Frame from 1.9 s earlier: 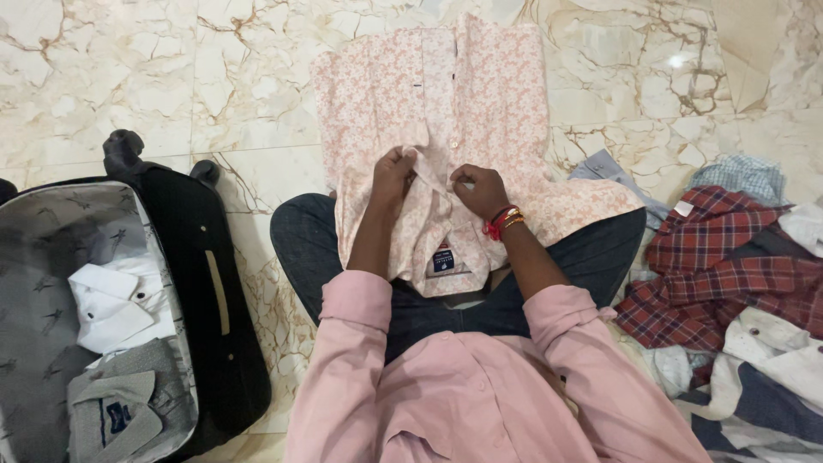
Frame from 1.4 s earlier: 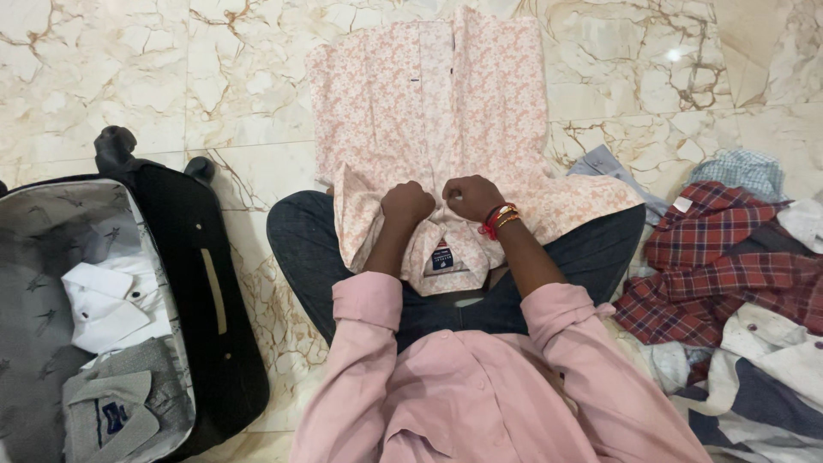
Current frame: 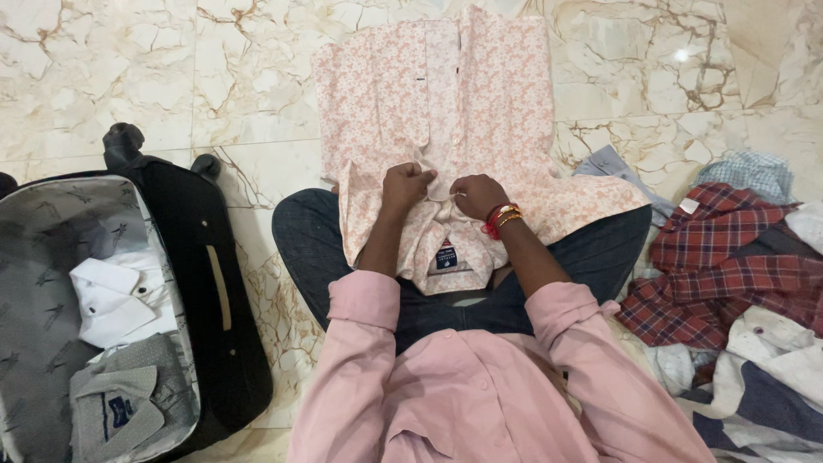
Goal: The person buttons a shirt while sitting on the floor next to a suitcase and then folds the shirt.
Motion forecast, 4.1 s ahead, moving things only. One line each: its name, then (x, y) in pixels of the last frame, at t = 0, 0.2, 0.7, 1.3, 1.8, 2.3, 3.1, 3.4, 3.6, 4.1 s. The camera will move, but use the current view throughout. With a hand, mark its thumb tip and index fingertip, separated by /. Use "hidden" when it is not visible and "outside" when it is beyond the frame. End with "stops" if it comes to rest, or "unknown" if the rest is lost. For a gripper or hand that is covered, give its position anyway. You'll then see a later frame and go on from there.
left hand: (433, 173)/(425, 184) (434, 172)/(427, 181) (442, 180)/(441, 184) (443, 182)/(440, 181) stops
right hand: (457, 202)/(455, 198) (454, 187)/(451, 182) (453, 182)/(452, 178) (454, 183)/(453, 177) (455, 182)/(454, 178) (453, 184)/(453, 182) (453, 187)/(449, 184) (448, 186)/(450, 171) (447, 185)/(444, 172) (444, 190)/(446, 183)

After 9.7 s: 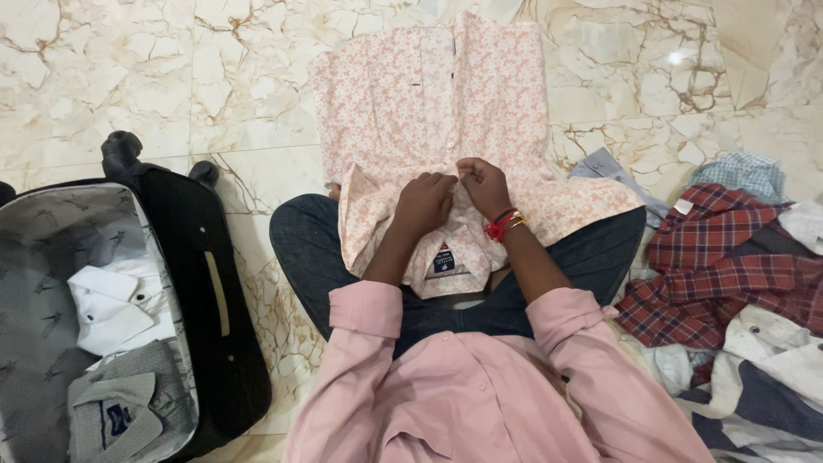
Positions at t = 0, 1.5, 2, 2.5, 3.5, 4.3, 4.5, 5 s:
pink floral shirt: (437, 152) (438, 132) (455, 93) outside (445, 122) (436, 178) stops
left hand: (449, 191)/(453, 182) (292, 174)/(296, 167) (296, 101)/(297, 112) unknown
right hand: (460, 176)/(455, 170) (600, 162)/(595, 158) (667, 74)/(664, 53) outside (647, 179)/(632, 156) (448, 209)/(452, 204) (447, 203)/(449, 205) (443, 208)/(443, 204)

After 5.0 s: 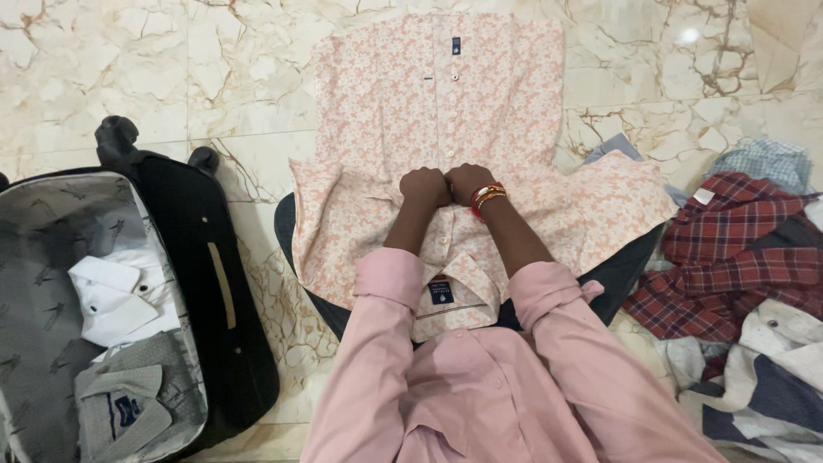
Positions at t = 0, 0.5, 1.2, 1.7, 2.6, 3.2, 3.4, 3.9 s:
left hand: (446, 194)/(436, 189) (440, 198)/(436, 191) (439, 178)/(430, 179) (433, 178)/(433, 180) (437, 188)/(432, 191) (436, 192)/(432, 192) (437, 187)/(433, 189) (441, 193)/(439, 189)
right hand: (452, 195)/(451, 190) (447, 200)/(454, 192) (447, 187)/(439, 176) (448, 187)/(447, 181) (450, 187)/(444, 185) stops

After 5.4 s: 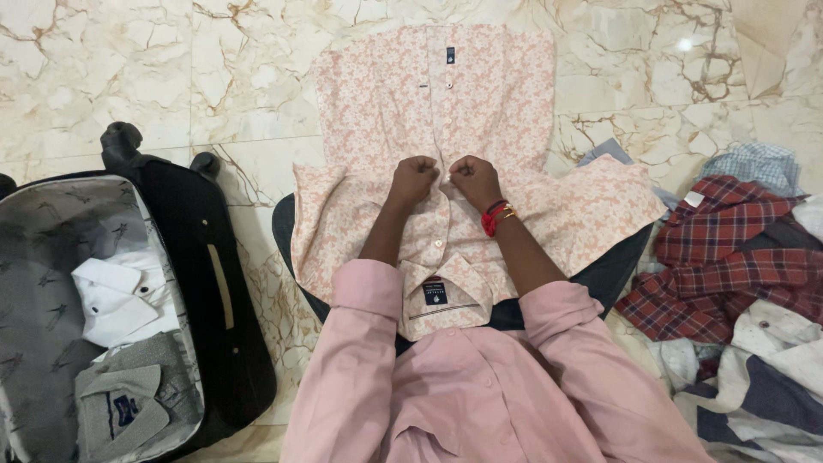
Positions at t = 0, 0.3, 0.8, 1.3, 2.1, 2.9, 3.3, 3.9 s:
left hand: (438, 171)/(437, 172) (434, 176)/(441, 165) (437, 176)/(446, 170) (436, 179)/(446, 171) (446, 182)/(452, 174) (449, 183)/(448, 179) (450, 183)/(453, 177) (449, 175)/(450, 170)
right hand: (453, 176)/(453, 173) (453, 175)/(453, 172) (457, 169)/(457, 166) (457, 168)/(458, 167) (454, 171)/(456, 169) (456, 180)/(457, 166) (460, 182)/(463, 163) (459, 175)/(462, 159)

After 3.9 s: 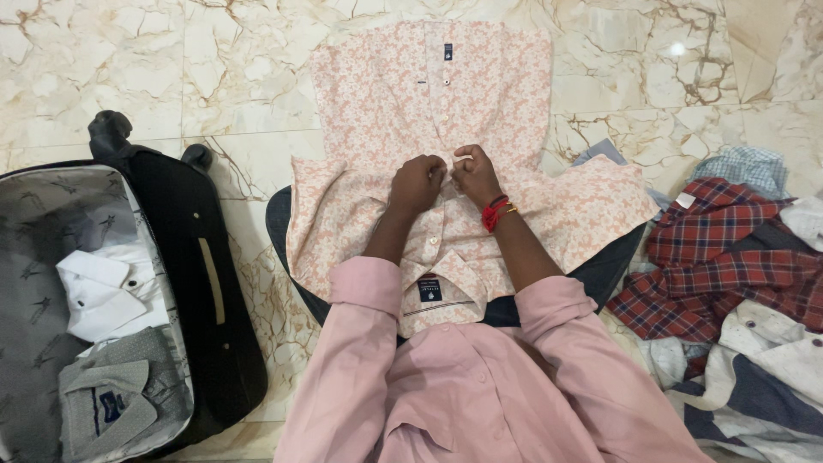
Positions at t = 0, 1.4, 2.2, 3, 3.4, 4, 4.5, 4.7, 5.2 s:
pink floral shirt: (442, 172) (438, 162) (433, 154) stops
left hand: (443, 171)/(444, 166) (429, 133)/(427, 136) (434, 142)/(419, 138) (426, 138)/(421, 139) (423, 135)/(420, 134) (433, 127)/(432, 128) stops
right hand: (453, 171)/(456, 155) (456, 152)/(455, 146) (438, 140)/(443, 135) (439, 132)/(439, 132) (438, 135)/(441, 135) (446, 128)/(444, 123) stops

